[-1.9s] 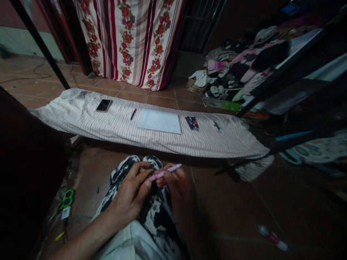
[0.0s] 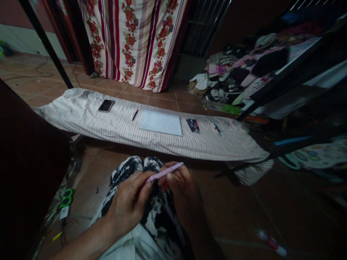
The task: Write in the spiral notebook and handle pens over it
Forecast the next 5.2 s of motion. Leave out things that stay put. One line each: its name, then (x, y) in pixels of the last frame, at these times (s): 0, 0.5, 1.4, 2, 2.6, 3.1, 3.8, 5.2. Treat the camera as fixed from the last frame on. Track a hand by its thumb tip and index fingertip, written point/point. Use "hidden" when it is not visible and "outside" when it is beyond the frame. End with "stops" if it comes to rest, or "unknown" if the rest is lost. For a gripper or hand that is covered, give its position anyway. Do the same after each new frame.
pink pen: (164, 173) (165, 171) (161, 168) (159, 168) (157, 171) (157, 174) (154, 186) (152, 206)
left hand: (150, 185)/(158, 175) (150, 183)/(159, 174) (151, 180)/(155, 171) (150, 179)/(154, 170) (148, 180)/(153, 173) (146, 181)/(151, 174) (147, 195)/(150, 182) (147, 208)/(151, 201)
right hand: (168, 172)/(166, 166) (164, 173)/(164, 168) (156, 175)/(173, 152) (153, 176)/(170, 151) (156, 176)/(165, 155) (167, 172)/(163, 163) (160, 187)/(157, 186) (157, 202)/(164, 220)

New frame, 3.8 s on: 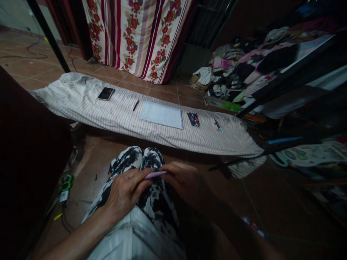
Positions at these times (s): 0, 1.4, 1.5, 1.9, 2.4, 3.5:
pink pen: (156, 174) (153, 192) (155, 192) (149, 178) (150, 182) (151, 178)
left hand: (148, 182)/(151, 170) (149, 193)/(153, 187) (148, 193)/(152, 188) (142, 183)/(146, 177) (145, 187)/(149, 181) (148, 182)/(152, 179)
right hand: (162, 175)/(159, 174) (158, 188)/(164, 204) (157, 181)/(163, 204) (155, 176)/(156, 176) (155, 181)/(160, 187) (155, 168)/(162, 190)

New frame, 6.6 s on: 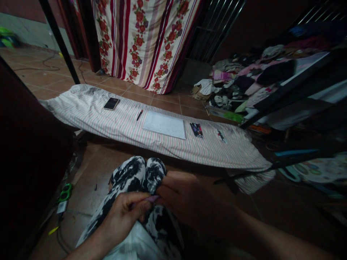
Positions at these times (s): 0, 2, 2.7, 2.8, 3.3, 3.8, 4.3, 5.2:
pink pen: (153, 198) (152, 192) (149, 188) (151, 186) (150, 189) (150, 188) (147, 187) (146, 182)
left hand: (153, 198)/(153, 212) (150, 193)/(153, 201) (148, 192)/(151, 193) (148, 190)/(152, 194) (150, 192)/(152, 200) (150, 191)/(146, 207) (150, 187)/(140, 206) (149, 182)/(143, 200)

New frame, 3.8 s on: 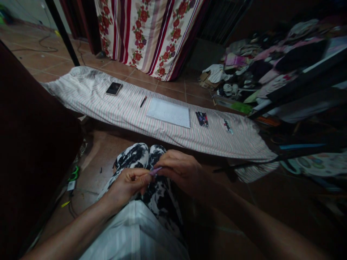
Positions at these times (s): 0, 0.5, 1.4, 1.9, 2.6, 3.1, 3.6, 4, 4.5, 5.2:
pink pen: (155, 171) (152, 171) (151, 166) (154, 166) (152, 165) (152, 166) (152, 166) (153, 162) (154, 163) (151, 163)
left hand: (155, 174)/(150, 188) (155, 170)/(145, 187) (154, 166)/(147, 182) (156, 168)/(150, 184) (155, 166)/(148, 183) (154, 168)/(145, 184) (155, 166)/(145, 184) (153, 165)/(144, 182) (154, 166)/(145, 183) (151, 171)/(151, 155)
right hand: (158, 170)/(155, 171) (152, 163)/(154, 164) (152, 159)/(155, 162) (156, 160)/(155, 160) (154, 159)/(155, 161) (156, 160)/(152, 160) (154, 162)/(150, 158) (155, 159)/(150, 153) (153, 161)/(151, 156) (161, 151)/(158, 150)

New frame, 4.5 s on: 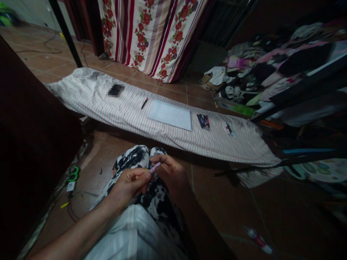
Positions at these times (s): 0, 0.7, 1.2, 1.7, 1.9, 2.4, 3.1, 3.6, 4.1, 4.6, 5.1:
pink pen: (154, 168) (151, 168) (152, 169) (155, 166) (156, 165) (158, 165) (159, 165) (158, 162) (158, 160) (162, 161) (161, 161)
left hand: (155, 171)/(145, 188) (151, 176)/(152, 159) (150, 176)/(152, 171) (152, 173)/(151, 173) (151, 171)/(150, 176) (150, 174)/(148, 179) (150, 174)/(149, 179) (151, 172)/(149, 177) (152, 170)/(151, 173) (150, 174)/(154, 171) (148, 174)/(153, 176)
right hand: (153, 166)/(152, 160) (162, 155)/(159, 154) (166, 155)/(164, 151) (166, 156)/(166, 152) (167, 155)/(167, 152) (171, 152)/(170, 150) (172, 151)/(171, 149) (166, 154)/(165, 149) (153, 166)/(150, 161) (155, 167)/(152, 165) (154, 168)/(151, 166)

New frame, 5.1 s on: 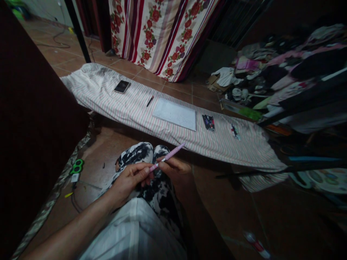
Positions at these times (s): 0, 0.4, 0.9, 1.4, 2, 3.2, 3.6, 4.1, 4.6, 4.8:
right hand: (160, 163)/(157, 161) (158, 161)/(156, 160) (159, 162)/(157, 161) (158, 163)/(154, 164) (159, 162)/(155, 156) (162, 161)/(160, 162) (168, 159)/(163, 158) (166, 161)/(163, 162) (164, 164)/(161, 166) (165, 164)/(161, 165)

